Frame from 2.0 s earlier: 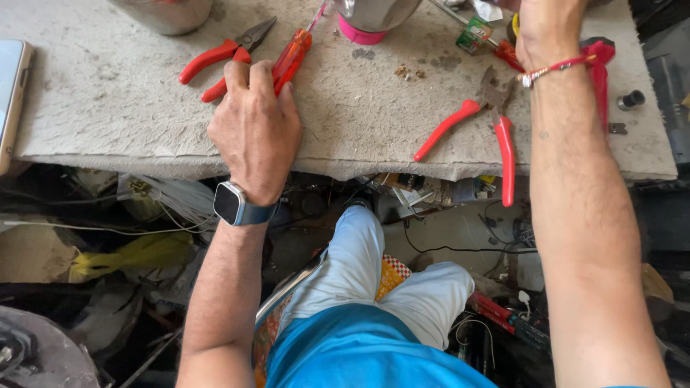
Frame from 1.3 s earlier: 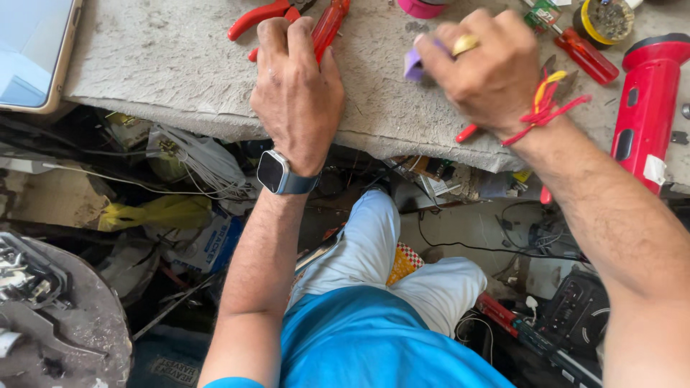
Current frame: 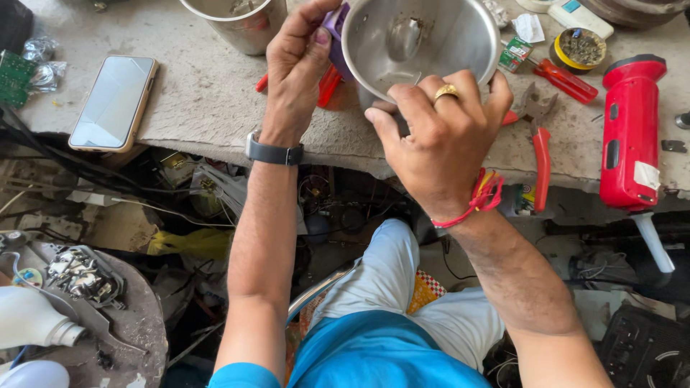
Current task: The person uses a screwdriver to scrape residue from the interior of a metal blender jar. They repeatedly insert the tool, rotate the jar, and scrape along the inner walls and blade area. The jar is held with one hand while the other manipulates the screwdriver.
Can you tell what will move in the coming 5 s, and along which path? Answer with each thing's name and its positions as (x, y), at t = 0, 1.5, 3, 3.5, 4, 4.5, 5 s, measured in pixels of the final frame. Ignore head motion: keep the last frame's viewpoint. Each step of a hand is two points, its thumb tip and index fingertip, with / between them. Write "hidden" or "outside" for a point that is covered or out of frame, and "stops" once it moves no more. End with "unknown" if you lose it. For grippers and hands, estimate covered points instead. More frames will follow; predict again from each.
steel blender jar with pink base: (418, 54) (389, 70) (412, 75) (418, 70) (419, 67) (421, 83) (415, 85)
purple plastic jar handle: (337, 38) hidden hidden hidden hidden (375, 2) outside
left hand: (322, 30)/(332, 1) (341, 22)/(341, 11) (358, 18)/outside (360, 14)/outside (348, 9)/outside (375, 16)/outside (366, 3)/outside

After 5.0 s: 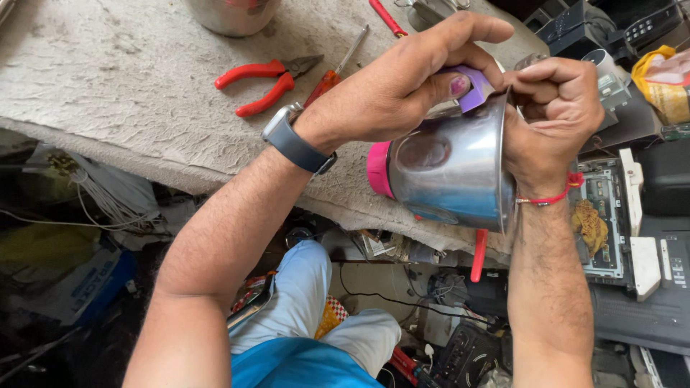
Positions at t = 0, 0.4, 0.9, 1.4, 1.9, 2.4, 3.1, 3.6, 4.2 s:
steel blender jar with pink base: (444, 164) (445, 165) (441, 149) (454, 147) (447, 145) (445, 147) (450, 151) (445, 139) (434, 128)
purple plastic jar handle: (472, 88) (468, 86) (438, 84) (415, 82) (439, 63) (458, 63) (445, 52) (399, 72) (365, 86)
left hand: (465, 87)/(502, 30) (446, 84)/(500, 36) (435, 52)/(445, 22) (422, 81)/(420, 58) (433, 48)/(436, 44) (451, 37)/(457, 47) (484, 75)/(445, 54) (454, 56)/(445, 54) (440, 67)/(426, 66)
right hand: (493, 88)/(531, 75) (490, 90)/(528, 68) (455, 73)/(481, 51) (477, 65)/(481, 52) (485, 65)/(510, 50) (475, 64)/(499, 47) (473, 60)/(490, 50) (443, 69)/(470, 41) (486, 99)/(532, 68)

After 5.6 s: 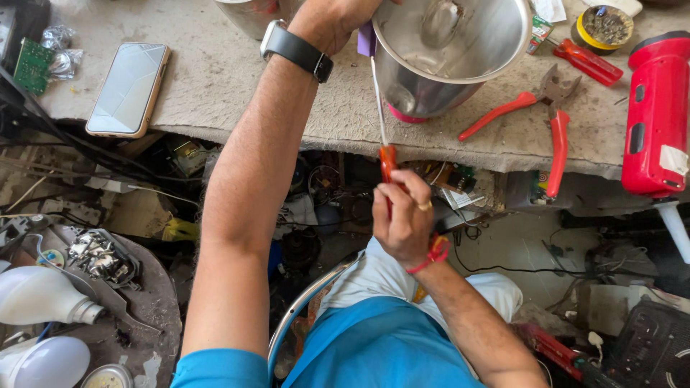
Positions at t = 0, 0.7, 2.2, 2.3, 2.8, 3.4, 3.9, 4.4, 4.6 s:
steel blender jar with pink base: (444, 48) (437, 44) (432, 46) (433, 45) (431, 43) (434, 41) (448, 53) (424, 60) (424, 60)
purple plastic jar handle: (365, 39) (368, 40) (362, 42) (363, 42) (361, 39) (363, 46) (395, 4) (384, 5) (384, 6)
long screwdriver with red-orange handle: (387, 151) (559, 112) (513, 63) (513, 63) (512, 58) (507, 57) (559, 64) (563, 59) (564, 56)
left hand: outside/(394, 1) outside outside/(387, 8) outside/(386, 6) outside/(382, 5) outside (398, 10)/outside (390, 6)/outside (388, 11)/outside
right hand: (378, 187)/(386, 177) (562, 149)/(597, 119) (525, 94)/(539, 60) (528, 94)/(540, 59) (523, 92)/(543, 54) (509, 79)/(535, 58) (559, 91)/(587, 61) (566, 84)/(587, 58) (565, 84)/(588, 56)

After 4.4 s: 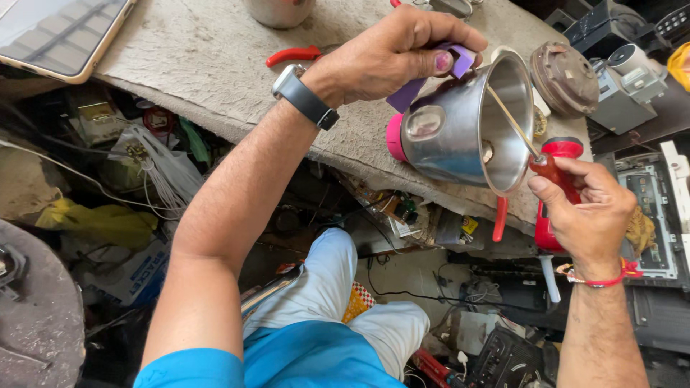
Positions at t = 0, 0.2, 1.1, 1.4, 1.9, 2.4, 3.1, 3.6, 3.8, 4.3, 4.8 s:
steel blender jar with pink base: (464, 127) (465, 128) (454, 120) (459, 118) (461, 113) (461, 114) (457, 126) (462, 124) (462, 122) (501, 104) (510, 123)
purple plastic jar handle: (447, 65) (447, 66) (441, 51) (445, 46) (442, 44) (448, 48) (449, 60) (462, 60) (462, 60) (450, 49) (454, 66)
long screwdriver with red-orange handle: (539, 161) (542, 159) (553, 149) (546, 153) (559, 144) (567, 144) (575, 151) (585, 150) (584, 147) (582, 143) (562, 152)
left hand: (453, 69)/(487, 49) (449, 72)/(487, 49) (450, 64)/(469, 35) (451, 56)/(470, 14) (457, 44)/(464, 37) (460, 52)/(467, 38) (461, 44)/(465, 40) (473, 47)/(473, 43) (475, 53)/(475, 46) (468, 50)/(478, 37) (468, 70)/(478, 52)
right hand: (537, 180)/(555, 167) (539, 181)/(559, 166) (554, 159)/(573, 152) (550, 165)/(566, 147) (579, 149)/(576, 153) (572, 168)/(593, 148) (572, 176)/(595, 158) (582, 176)/(604, 157) (578, 170)/(600, 153) (596, 162)/(609, 147) (568, 169)/(568, 162)

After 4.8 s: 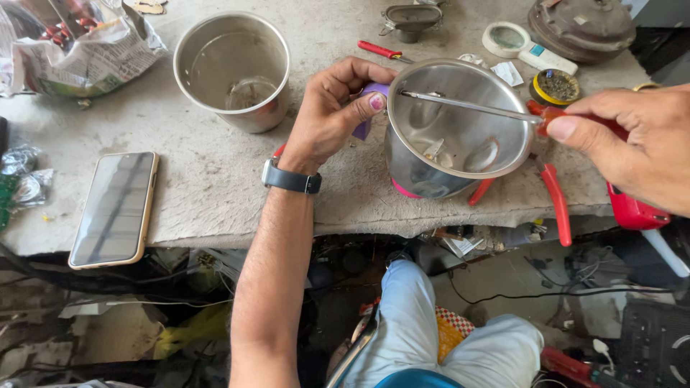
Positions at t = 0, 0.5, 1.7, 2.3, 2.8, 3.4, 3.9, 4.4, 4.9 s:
steel blender jar with pink base: (455, 127) (460, 125) (461, 126) (462, 129) (463, 127) (456, 131) (455, 128) (431, 129) (405, 132)
purple plastic jar handle: (370, 102) (380, 94) (383, 101) (384, 102) (385, 104) (381, 107) (382, 98) (372, 87) hidden
long screwdriver with red-orange handle: (542, 120) (540, 127) (542, 135) (537, 136) (542, 136) (528, 146) (532, 147) (526, 152) (519, 162)
left hand: (384, 100)/(387, 77) (393, 97)/(393, 63) (397, 97)/(395, 64) (398, 100)/(394, 67) (395, 103)/(393, 72) (392, 104)/(390, 74) (389, 101)/(389, 71) (371, 78)/(389, 76) (352, 55)/(363, 93)
right hand: (554, 139)/(559, 124) (571, 126)/(557, 129) (556, 150)/(572, 130) (565, 149)/(571, 136) (556, 154)/(572, 133) (546, 159)/(559, 137) (547, 166)/(556, 135) (548, 190)/(536, 155) (547, 196)/(524, 163)

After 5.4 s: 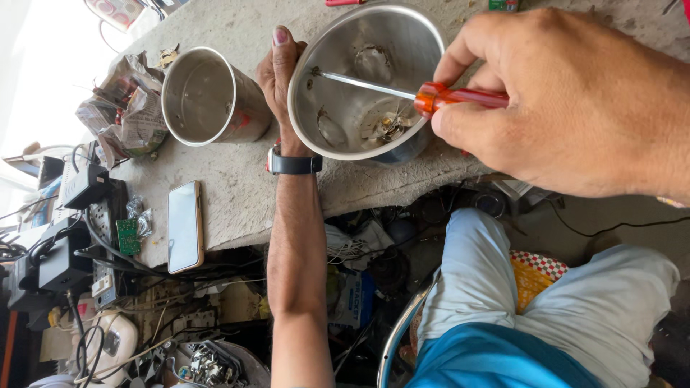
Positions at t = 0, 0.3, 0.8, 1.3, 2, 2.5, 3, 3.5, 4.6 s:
steel blender jar with pink base: (367, 84) (364, 86) (364, 86) (372, 76) (378, 78) (361, 79) (419, 38) (417, 51) (417, 51)
long screwdriver with red-orange handle: (423, 98) (419, 101) (404, 83) (433, 78) (446, 88) (403, 69) outside (685, 177) (511, 231)
left hand: (274, 42)/(300, 80) (275, 41)/(303, 76) (272, 31)/(300, 68) (285, 33)/(309, 74) (286, 34)/(313, 68) (272, 28)/(296, 66) (319, 8)/(331, 25) (323, 123)/(321, 117) (376, 168)/(392, 151)
right hand: (453, 127)/(453, 87) (468, 128)/(465, 89) (455, 106)/(443, 62) (453, 105)/(448, 72) (483, 119)/(431, 92) (464, 104)/(431, 56) outside (682, 223)/outside (536, 243)/(541, 209)

